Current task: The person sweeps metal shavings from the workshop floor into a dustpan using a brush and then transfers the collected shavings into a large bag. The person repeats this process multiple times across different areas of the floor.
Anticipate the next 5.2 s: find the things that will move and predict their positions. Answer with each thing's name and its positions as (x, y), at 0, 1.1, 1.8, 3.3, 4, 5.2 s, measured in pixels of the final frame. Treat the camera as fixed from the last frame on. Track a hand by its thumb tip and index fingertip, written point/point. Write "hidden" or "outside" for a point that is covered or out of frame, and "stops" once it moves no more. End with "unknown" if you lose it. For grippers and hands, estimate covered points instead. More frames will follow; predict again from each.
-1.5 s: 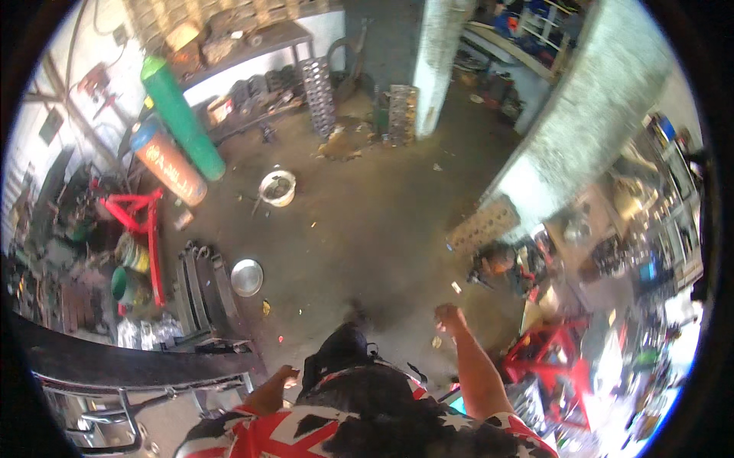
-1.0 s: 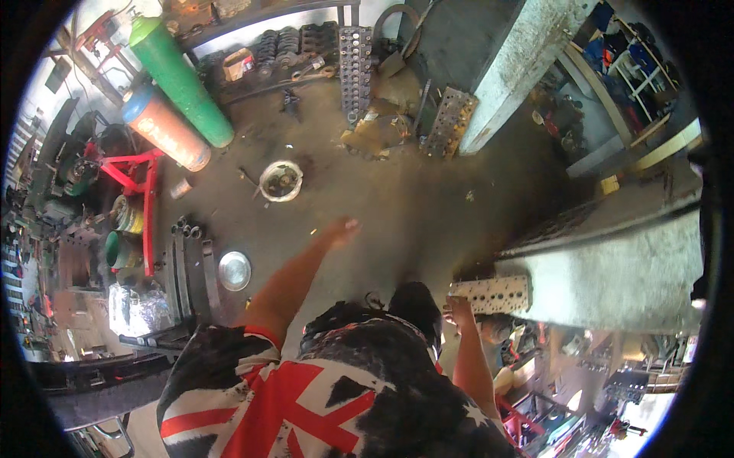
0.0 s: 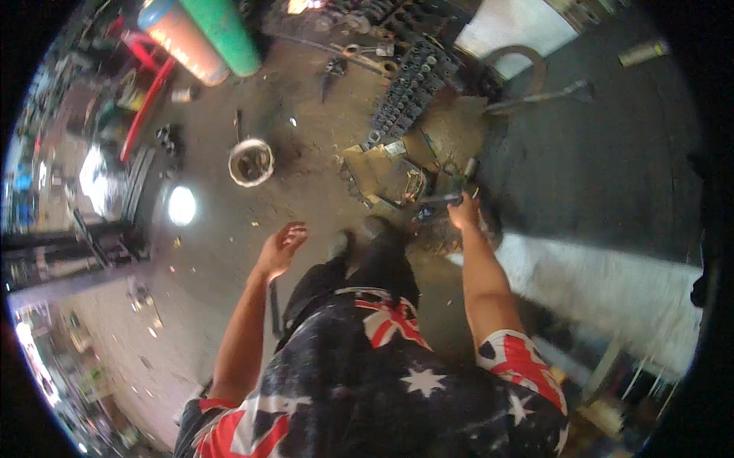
black long-handled dustpan: (409, 185) hidden (175, 312) (136, 392) (161, 454) outside
left hand: (299, 238)/(300, 229) (310, 370)/(319, 369) (238, 396)/(246, 394) (177, 424)/(180, 423) outside outside
right hand: (447, 205)/(463, 192) (323, 197)/(332, 189) (137, 318)/(138, 315) (113, 409)/(113, 408) outside outside

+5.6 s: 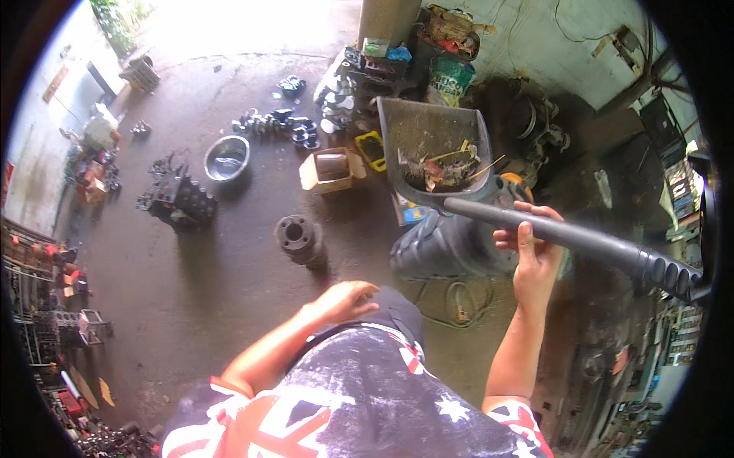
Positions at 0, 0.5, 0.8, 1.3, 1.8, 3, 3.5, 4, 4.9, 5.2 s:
black long-handled dustpan: (436, 155) (497, 108) (509, 102) (496, 78) (492, 17) outside outside (349, 7) (92, 180) (81, 215)
left hand: (377, 306)/(376, 288) (357, 206)/(351, 206) (340, 193)/(332, 197) (322, 159)/(316, 164) (313, 155)/(308, 162) (325, 151)/(321, 157) (324, 158)/(321, 168) (259, 196)/(262, 203) (245, 299)/(250, 298) (196, 313)/(204, 315)
right hand: (527, 221)/(536, 205) (563, 146)/(566, 140) (565, 140)/(568, 135) (543, 88)/(545, 91) (516, 7)/(523, 10) outside outside unknown

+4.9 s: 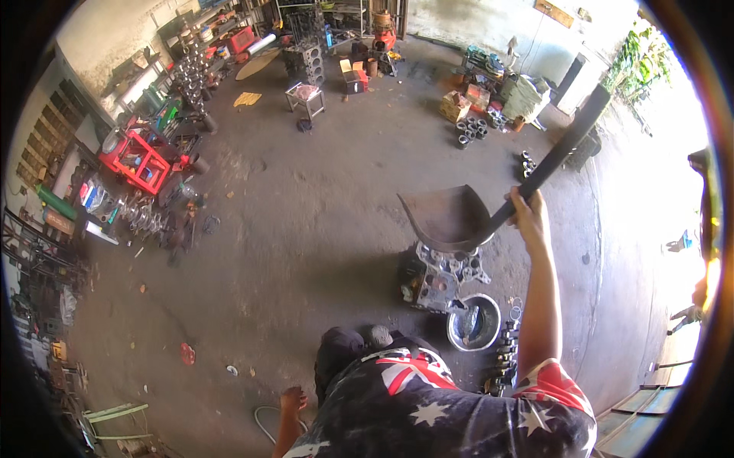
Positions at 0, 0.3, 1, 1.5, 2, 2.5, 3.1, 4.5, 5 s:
black long-handled dustpan: (447, 219) (401, 168) (391, 60) (390, 31) (408, 27) (416, 36) (417, 55) (419, 47) (421, 47)
left hand: (297, 387)/(300, 388) (286, 328)/(286, 332) (284, 148)/(283, 155) (303, 127)/(300, 134) (343, 50)/(342, 52) (351, 62)/(348, 67) (363, 47)/(361, 50) (362, 37)/(359, 41) (361, 37)/(359, 41)
right hand: (513, 188)/(514, 193) (446, 124)/(452, 132) (424, 54)/(427, 57) (434, 33)/(435, 35) (431, 35)/(434, 34) (424, 34)/(427, 37) (418, 55)/(421, 58) (429, 45)/(430, 48) (431, 45)/(432, 48)

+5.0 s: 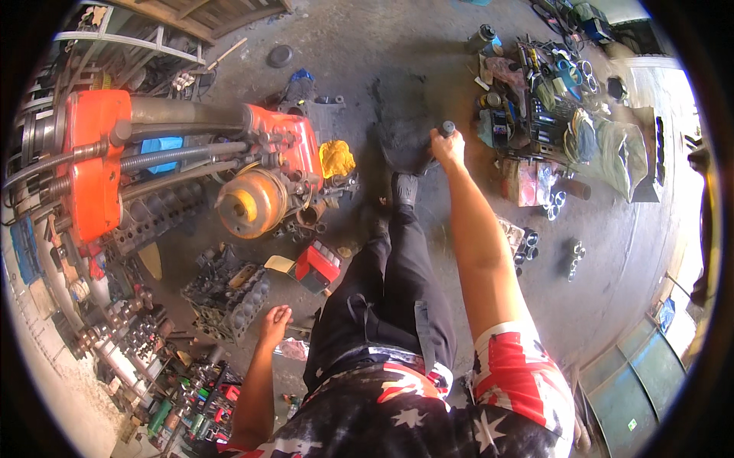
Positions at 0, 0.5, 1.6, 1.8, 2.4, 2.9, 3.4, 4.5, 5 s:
pale green brush head: hidden hidden (545, 3) (545, 3) (545, 3) (545, 3) (545, 3) hidden outside
left hand: (288, 310)/(288, 308) (307, 297)/(305, 293) (394, 188)/(389, 188) (382, 159)/(377, 161) outside outside outside outside outside
right hand: (433, 132)/(436, 135) (419, 169)/(434, 161) (545, 182)/(543, 182) (533, 171)/(532, 172) outside outside outside outside outside

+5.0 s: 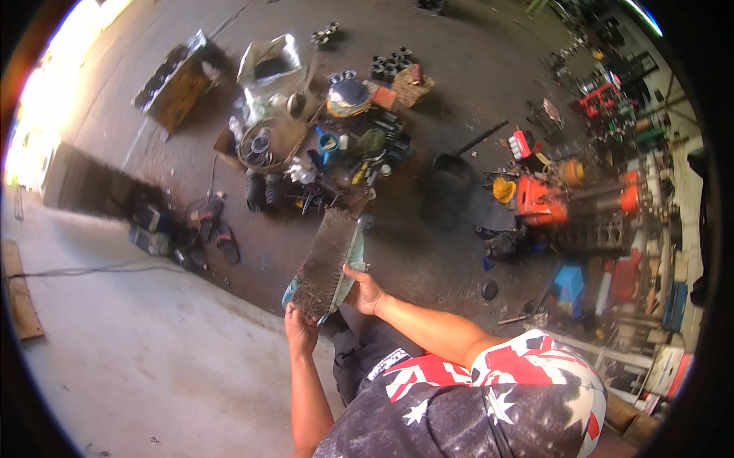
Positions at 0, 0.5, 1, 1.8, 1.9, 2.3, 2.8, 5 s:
pale green brush head: (328, 266) (428, 241) (515, 219) (501, 211) (499, 218) (444, 237) (409, 243) (434, 202)
left hand: (298, 304)/(297, 299) (408, 296)/(404, 294) (462, 279)/(441, 267) (455, 247)/(445, 243) (463, 251)/(450, 247) (460, 170)/(444, 162) (494, 140)/(485, 126) (494, 133)/(489, 126)
right hand: (346, 266)/(334, 267) (457, 243)/(451, 238) (534, 214)/(528, 216) (517, 204)/(520, 211) (515, 207)/(514, 212) (458, 220)/(460, 219) (425, 234)/(425, 229) (439, 201)/(441, 195)

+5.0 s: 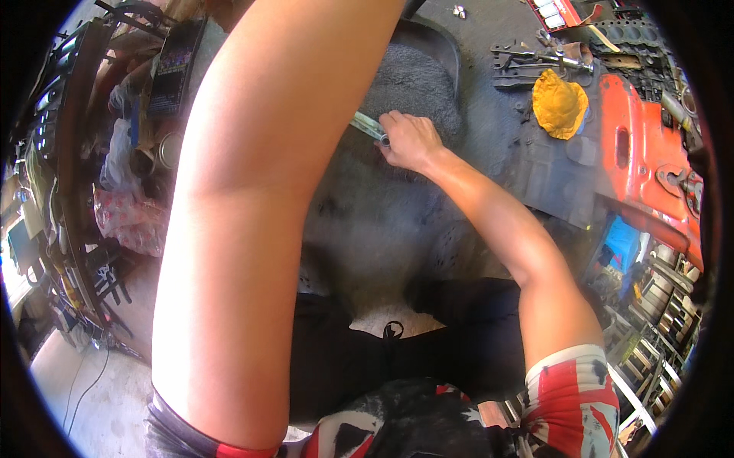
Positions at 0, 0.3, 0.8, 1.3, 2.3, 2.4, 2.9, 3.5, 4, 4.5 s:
pale green brush head: (383, 134) (386, 138) (384, 211) (398, 141) (457, 181) (469, 184) (443, 147) (409, 110) (338, 145) (393, 92)
right hand: (383, 145)/(387, 127) (378, 146)/(386, 127) (390, 224)/(389, 207) (409, 149)/(401, 132) (465, 191)/(448, 180) (479, 189)/(460, 183) (446, 153)/(435, 156) (417, 123)/(404, 101) (318, 129)/(326, 115) (379, 83)/(383, 67)

